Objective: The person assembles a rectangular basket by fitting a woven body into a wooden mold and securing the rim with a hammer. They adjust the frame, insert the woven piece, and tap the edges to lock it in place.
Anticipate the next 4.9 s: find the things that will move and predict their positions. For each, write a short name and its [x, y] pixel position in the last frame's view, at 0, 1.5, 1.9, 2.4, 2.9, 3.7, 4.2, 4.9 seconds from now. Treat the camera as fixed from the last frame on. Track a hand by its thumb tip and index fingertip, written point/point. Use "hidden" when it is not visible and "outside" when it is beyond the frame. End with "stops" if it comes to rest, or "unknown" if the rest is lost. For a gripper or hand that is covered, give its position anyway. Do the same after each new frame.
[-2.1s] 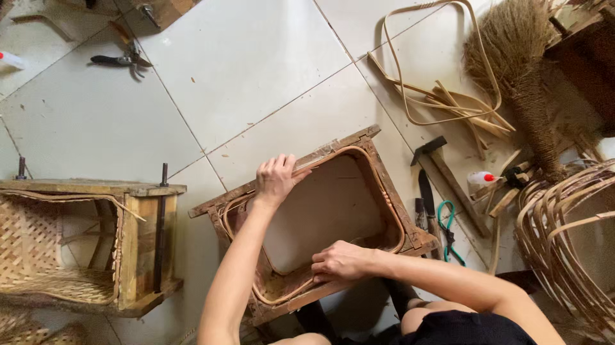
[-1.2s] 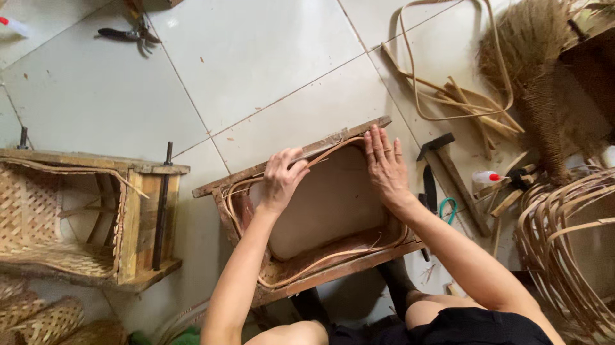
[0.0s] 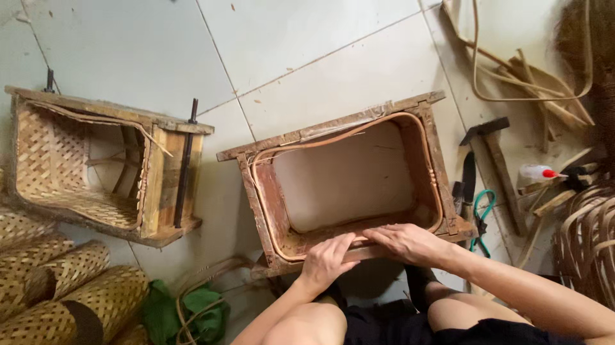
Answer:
reddish wooden box mold: [346, 187] [326, 190] [331, 188] [339, 185] [347, 185] [334, 150] [333, 158] [328, 158]
bamboo rim hoop: [346, 187] [328, 193] [333, 189] [341, 186] [346, 189] [344, 155] stops
small metal socket wrench: [457, 195] [457, 195] [457, 195] [457, 195] [457, 195] [457, 195] [484, 227] [474, 196]
left hand: [354, 263]/[350, 234] [340, 262]/[342, 242] [349, 259]/[347, 238] [354, 260]/[354, 233] [355, 258]/[357, 229] [334, 205]/[338, 170] [365, 62]/[347, 36] [407, 65]/[397, 64]
right hand: [387, 256]/[367, 232] [284, 152]/[292, 128] [292, 136]/[291, 117] [312, 140]/[305, 112] [379, 144]/[367, 116] [464, 229]/[481, 219] [449, 221]/[458, 206] [437, 195]/[438, 205]

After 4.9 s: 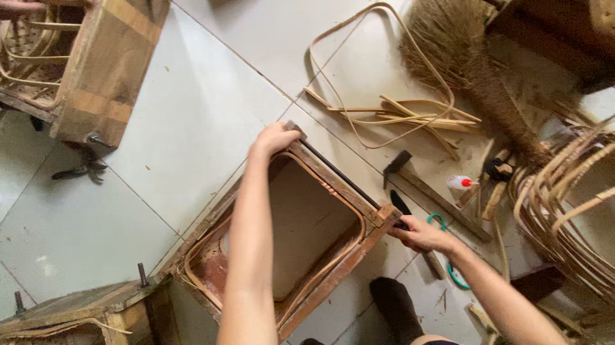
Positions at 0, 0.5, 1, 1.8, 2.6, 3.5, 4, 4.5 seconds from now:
small metal socket wrench: [404, 225] [412, 234] [428, 249] [420, 244] [410, 237] [410, 236] [402, 229] [411, 266]
left hand: [300, 135]/[296, 134] [294, 140]/[287, 141] [293, 141]/[282, 142] [293, 139]/[284, 141] [295, 139]/[286, 141] [297, 140]/[289, 143] [295, 141]/[287, 143] [247, 160]/[226, 137]
right hand: [387, 228]/[394, 235] [388, 240]/[393, 243] [444, 246]/[437, 242] [411, 226]/[396, 231] [396, 229]/[387, 242] [383, 238]/[385, 242] [394, 223]/[397, 214] [400, 264]/[398, 246]

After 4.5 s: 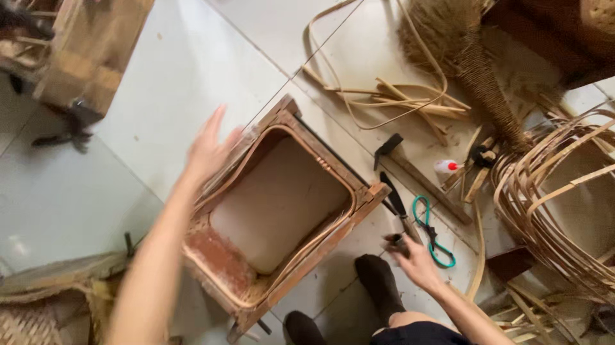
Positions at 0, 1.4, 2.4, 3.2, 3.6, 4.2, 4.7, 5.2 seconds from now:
reddish wooden box mold: [274, 216] [262, 186] [263, 185] [269, 178] [263, 182] [260, 187] [245, 191] [281, 198]
bamboo rim hoop: [271, 216] [271, 216] [271, 216] [271, 216] [271, 216] [258, 186] [245, 189] [279, 199]
small metal socket wrench: [397, 242] [364, 255] [355, 257] [351, 257] [354, 254] [400, 244] stops
left hand: [241, 136]/[220, 111] [243, 294]/[238, 307] [241, 297]/[234, 316] [242, 288]/[238, 303] [242, 287]/[234, 292] [321, 258]/[326, 237] [252, 285]/[260, 275] [277, 305]/[276, 293]
right hand: [385, 245]/[384, 228] [374, 260]/[363, 244] [356, 252]/[355, 246] [358, 256]/[353, 246] [370, 252]/[363, 243] [334, 167]/[304, 158] [308, 200]/[299, 191] [326, 242]/[314, 231]

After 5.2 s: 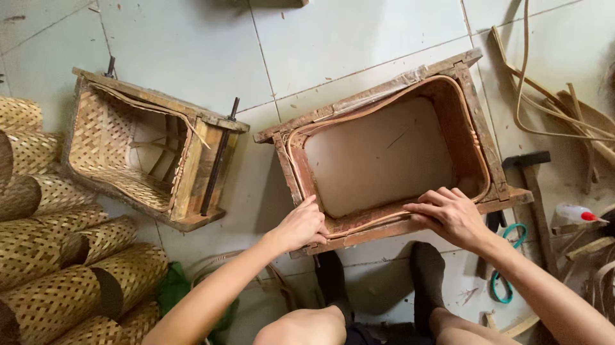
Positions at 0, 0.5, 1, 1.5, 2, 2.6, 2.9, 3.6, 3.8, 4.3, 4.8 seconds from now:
reddish wooden box mold: [389, 158] [388, 159] [387, 190] stops
bamboo rim hoop: [387, 157] [386, 158] [387, 189] [391, 189] [390, 190] [387, 190] [387, 190] [385, 192] stops
thin bamboo sliver: hidden hidden hidden [331, 141] [331, 145] [361, 176] [364, 157] [361, 210] [360, 227] [357, 275] hidden
left hand: [324, 246]/[327, 235] [322, 246]/[323, 234] [322, 210]/[318, 201] [307, 141]/[303, 133] [304, 145]/[301, 142] [360, 214]/[356, 212] [361, 174]/[356, 170] [361, 153]/[360, 149] [365, 161]/[366, 156] [445, 334]/[447, 338] [405, 281]/[410, 263]
right hand: [413, 223]/[406, 205] [415, 223]/[409, 207] [414, 251]/[404, 231] [397, 130]/[387, 108] [382, 145]/[376, 134] [368, 160]/[373, 152] [364, 173]/[359, 168] [379, 147]/[375, 132] [376, 148]/[374, 133] [377, 155]/[374, 142] [395, 184]/[388, 172]

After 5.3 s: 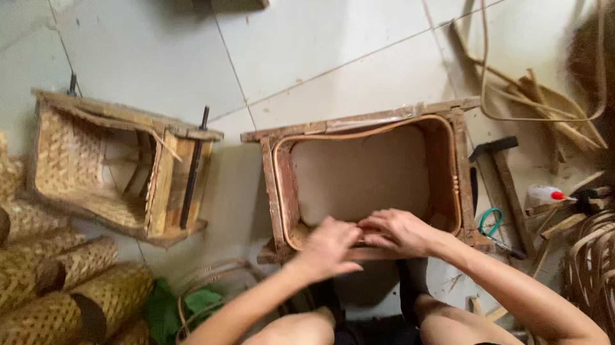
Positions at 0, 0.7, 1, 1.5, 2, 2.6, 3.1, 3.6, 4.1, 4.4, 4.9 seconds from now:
woven bamboo basket body: hidden hidden hidden hidden outside outside outside [68, 112] [358, 164] [356, 206] [368, 194]
left hand: [353, 267]/[349, 234] [291, 245]/[290, 241] [342, 223]/[346, 186] [379, 131]/[363, 115] [123, 251]/[56, 274] outside outside [159, 185]/[159, 178] [317, 254]/[330, 216] [318, 209]/[320, 200] [318, 158]/[323, 134]
right hand: [369, 243]/[364, 228] [373, 248]/[359, 233] [374, 266]/[359, 241] [378, 261]/[366, 237] [383, 214]/[368, 190] [381, 200]/[372, 173] [394, 207]/[383, 179] [578, 207]/outside [387, 96]/[368, 31] [356, 128]/[351, 123] [356, 171]/[348, 144]

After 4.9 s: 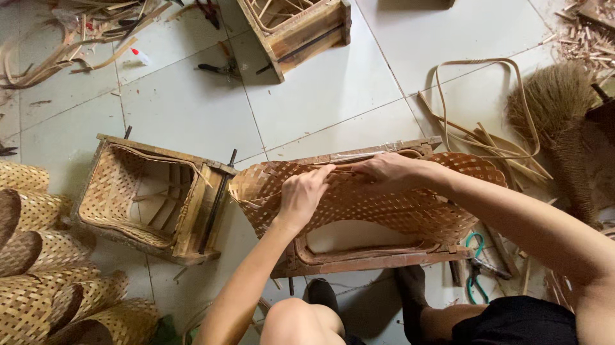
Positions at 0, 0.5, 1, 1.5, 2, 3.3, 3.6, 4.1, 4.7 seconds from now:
woven bamboo basket body: [367, 196] [369, 200] [317, 208] [370, 207] [369, 211] [366, 200] [360, 204] [356, 213] [363, 206]
left hand: [327, 185]/[331, 165] [329, 182]/[331, 168] [164, 246]/[177, 215] [280, 235]/[274, 212] [302, 208]/[293, 204] [346, 211]/[347, 204] [352, 212]/[350, 210] [375, 233]/[369, 204] [301, 179]/[292, 153]
right hand: [357, 191]/[350, 174] [359, 180]/[360, 178] [330, 199]/[314, 194] [381, 204]/[359, 192] [363, 220]/[362, 215] [442, 208]/[444, 191] [427, 217]/[425, 197] [421, 210]/[421, 197] [358, 190]/[353, 180]

